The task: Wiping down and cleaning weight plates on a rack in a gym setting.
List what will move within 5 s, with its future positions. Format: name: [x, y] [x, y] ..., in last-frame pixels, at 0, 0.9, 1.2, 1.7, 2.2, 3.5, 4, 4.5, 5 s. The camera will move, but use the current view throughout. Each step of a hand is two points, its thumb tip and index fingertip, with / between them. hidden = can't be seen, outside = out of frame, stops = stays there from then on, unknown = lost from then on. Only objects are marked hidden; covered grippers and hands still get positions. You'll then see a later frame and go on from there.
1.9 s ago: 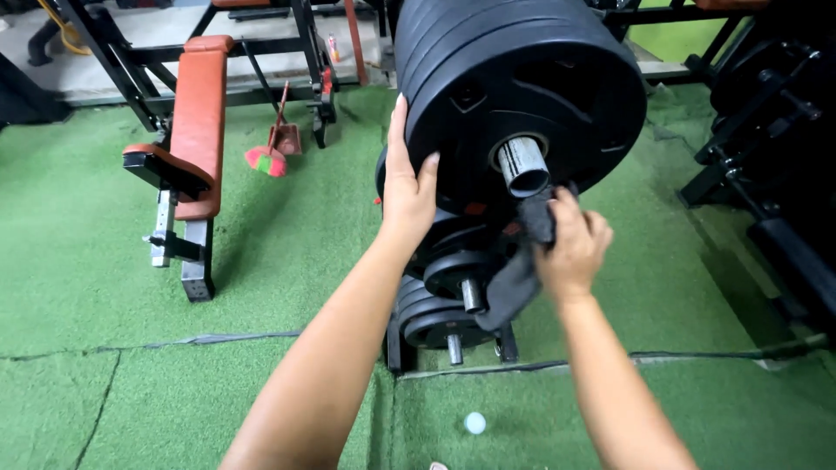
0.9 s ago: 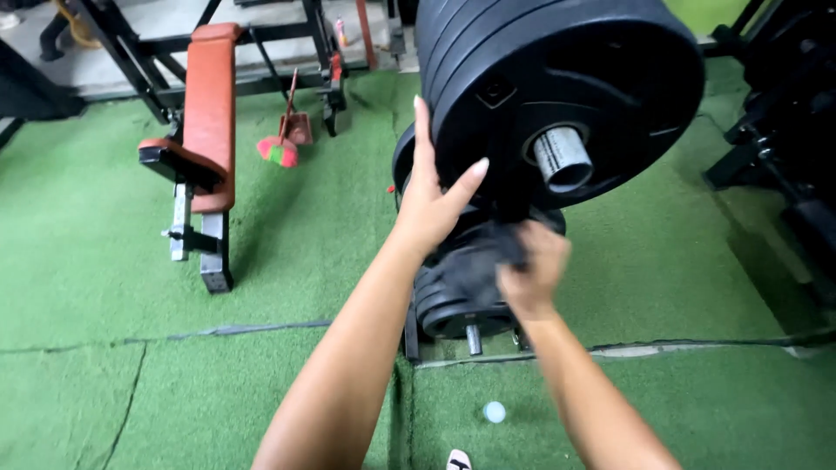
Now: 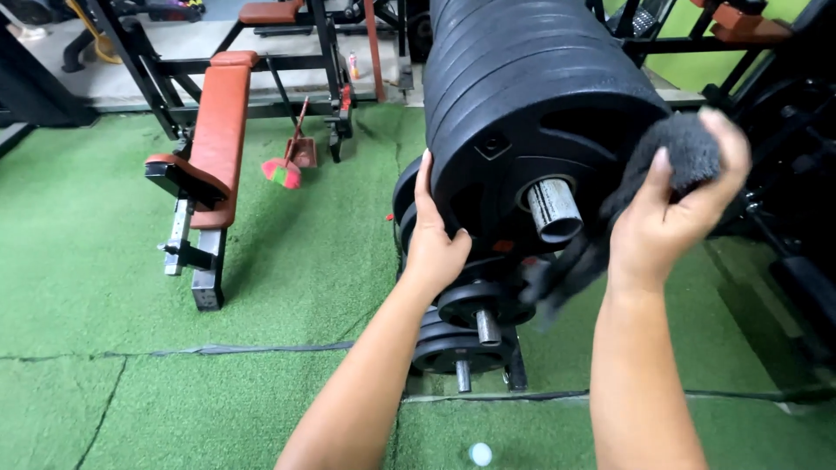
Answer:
dark grey cleaning cloth: [640, 183] [618, 211] [541, 264] [422, 271] [290, 189] [422, 124] [465, 131] [464, 131] [470, 153]
left hand: [461, 233]/[419, 153] [482, 171]/[447, 111] [474, 180]/[432, 129] [417, 237]/[429, 214] [283, 203]/[300, 194] [373, 125]/[390, 125] [424, 90]/[439, 90] [482, 112]/[496, 110] [504, 122]/[508, 123]
right hand: [651, 147]/[693, 131] [654, 180]/[707, 169] [537, 262]/[581, 245] [428, 244]/[451, 223] [308, 179]/[332, 164] [418, 117]/[434, 127] [443, 129]/[460, 141] [441, 130]/[451, 136] [449, 146]/[452, 158]

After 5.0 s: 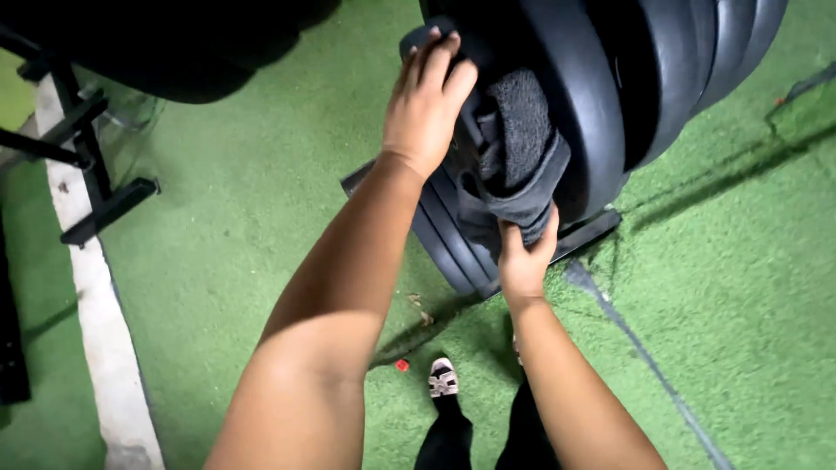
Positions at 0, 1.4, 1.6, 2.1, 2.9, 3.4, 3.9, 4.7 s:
dark grey cleaning cloth: [517, 157] [435, 145] [400, 169] [415, 203] [387, 186] [345, 109] [339, 105] [365, 151]
black weight plate with grip holes: [451, 111] [381, 119] [351, 146] [344, 143] [326, 151] [331, 141] [340, 136] [345, 133]
left hand: [455, 87]/[469, 65] [365, 107]/[388, 80] [338, 133]/[353, 101] [349, 118]/[317, 95] [300, 149]/[280, 113] [304, 163]/[275, 128] [315, 162]/[275, 129] [332, 177]/[285, 143]
right hand: [507, 217]/[538, 190] [407, 210]/[452, 174] [376, 232]/[414, 199] [420, 227]/[428, 205] [380, 222]/[382, 202] [357, 167]/[350, 143] [362, 151]/[343, 137] [381, 189]/[360, 173]

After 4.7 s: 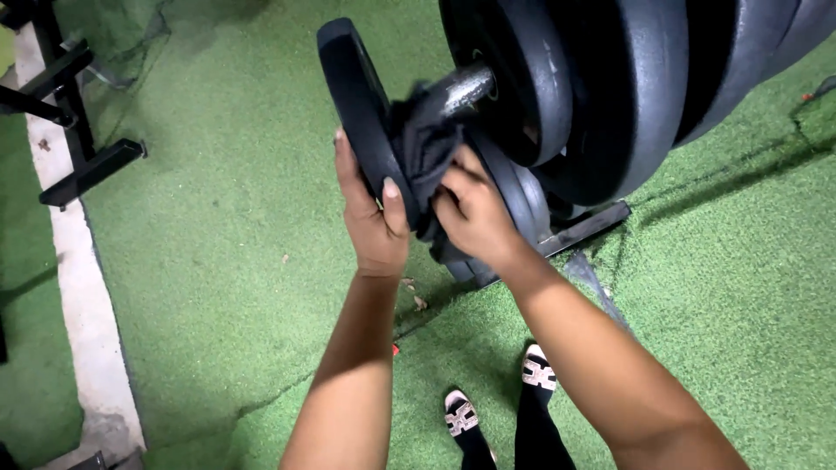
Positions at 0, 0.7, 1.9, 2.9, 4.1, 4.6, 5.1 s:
dark grey cleaning cloth: [426, 150] [401, 151] [396, 98] [435, 165] [318, 171] [267, 152] [254, 180]
black weight plate with grip holes: [368, 124] [359, 120] [354, 107] [361, 96] [347, 173] [339, 129] [305, 139]
left hand: [392, 180]/[335, 138] [363, 120]/[322, 87] [364, 134]/[320, 91] [406, 136]/[329, 97] [393, 238]/[312, 192] [284, 101]/[246, 76] [315, 204]/[281, 176]
right hand: [440, 195]/[419, 176] [412, 149]/[417, 117] [375, 35]/outside [441, 158]/[450, 125] [364, 206]/[355, 118] [372, 177]/[372, 136] [343, 197]/[342, 136]

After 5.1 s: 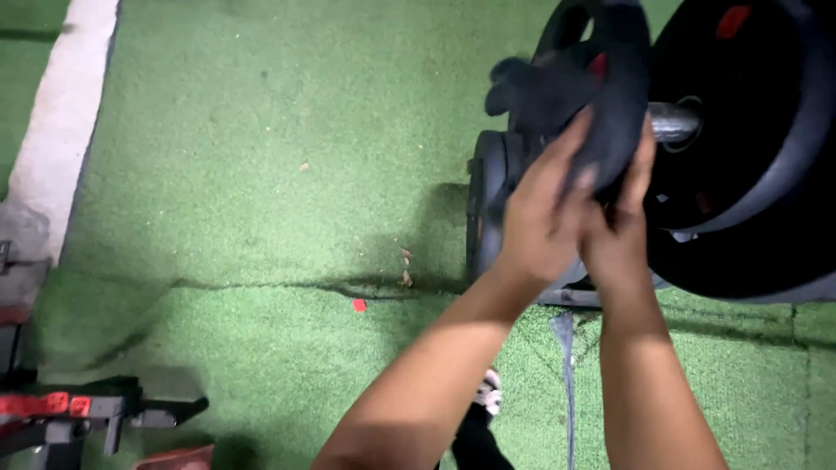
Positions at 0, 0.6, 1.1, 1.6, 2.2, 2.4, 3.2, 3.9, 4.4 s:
dark grey cleaning cloth: [546, 111] [548, 103] [621, 148] [628, 172] [567, 243] [581, 246] [472, 314] [471, 247] [520, 263]
black weight plate with grip holes: [601, 104] [612, 107] [619, 114] [589, 146] [585, 174] [586, 174] [565, 171] [548, 214] [555, 212]
left hand: [588, 172]/[582, 125] [592, 42]/[591, 23] [678, 151]/[693, 91] [576, 245]/[574, 210] [606, 279]/[597, 281] [559, 277]/[552, 252] [497, 307]/[481, 291] [506, 270]/[503, 253] [532, 279]/[519, 256]
right hand: [585, 179]/[645, 126] [589, 180]/[623, 124] [583, 205]/[597, 160] [612, 249]/[627, 193] [628, 217]/[615, 190] [621, 222]/[636, 190] [611, 149]/[602, 135] [568, 187]/[549, 167] [560, 210]/[573, 169]

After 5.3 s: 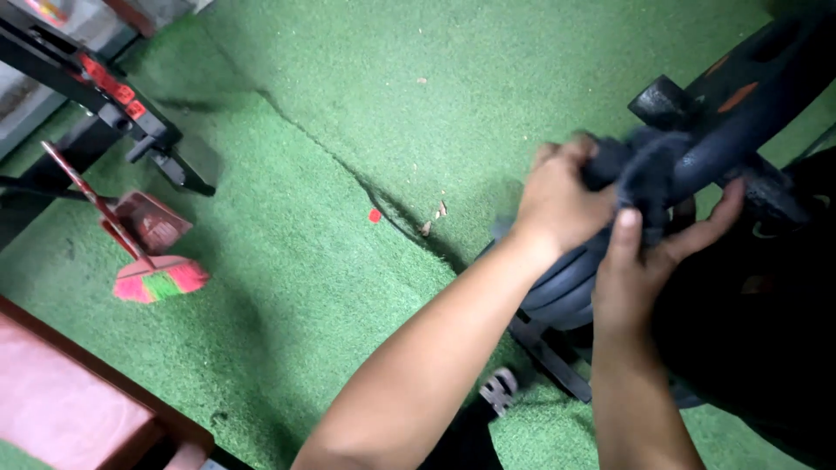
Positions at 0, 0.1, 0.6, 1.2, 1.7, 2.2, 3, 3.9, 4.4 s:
dark grey cleaning cloth: [634, 170] [638, 206] [708, 272] [737, 41] [728, 84] [731, 127] [732, 85] [805, 26] outside
black weight plate with grip holes: [725, 117] [731, 117] [725, 107] [690, 117] [670, 129] [691, 136] [648, 109] [698, 64] [704, 22]
left hand: [627, 187]/[603, 154] [639, 185]/[625, 176] [697, 201]/[653, 109] [635, 201]/[659, 111] [610, 199]/[626, 135] [652, 179]/[672, 84] [613, 186]/[638, 91] [645, 175]/[636, 68] [619, 119]/[616, 66]
right hand: [622, 211]/[732, 188] [622, 217]/[741, 187] [716, 265]/[823, 266] [747, 71]/[766, 51] [733, 113]/[779, 95] [739, 143]/[785, 117] [724, 107]/[734, 84] [687, 6]/[761, 19] outside

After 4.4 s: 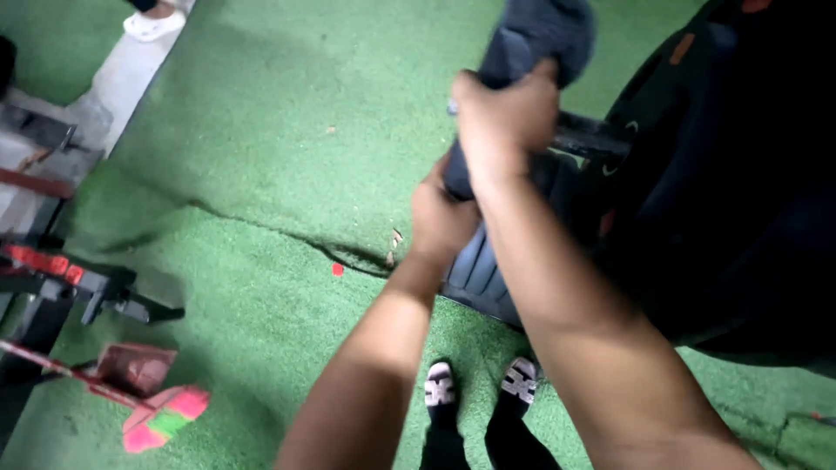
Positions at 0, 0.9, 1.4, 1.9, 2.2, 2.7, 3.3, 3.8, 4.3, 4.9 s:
dark grey cleaning cloth: [549, 37] [592, 328] [578, 401] hidden hidden hidden hidden hidden hidden hidden
black weight plate with grip holes: [503, 98] [547, 380] outside outside outside hidden hidden hidden outside outside
left hand: [485, 184]/[463, 144] [525, 454]/[518, 382] outside outside outside unknown
right hand: [461, 76]/[516, 67] [544, 344]/[568, 332] [576, 449]/[563, 431] outside outside outside outside unknown

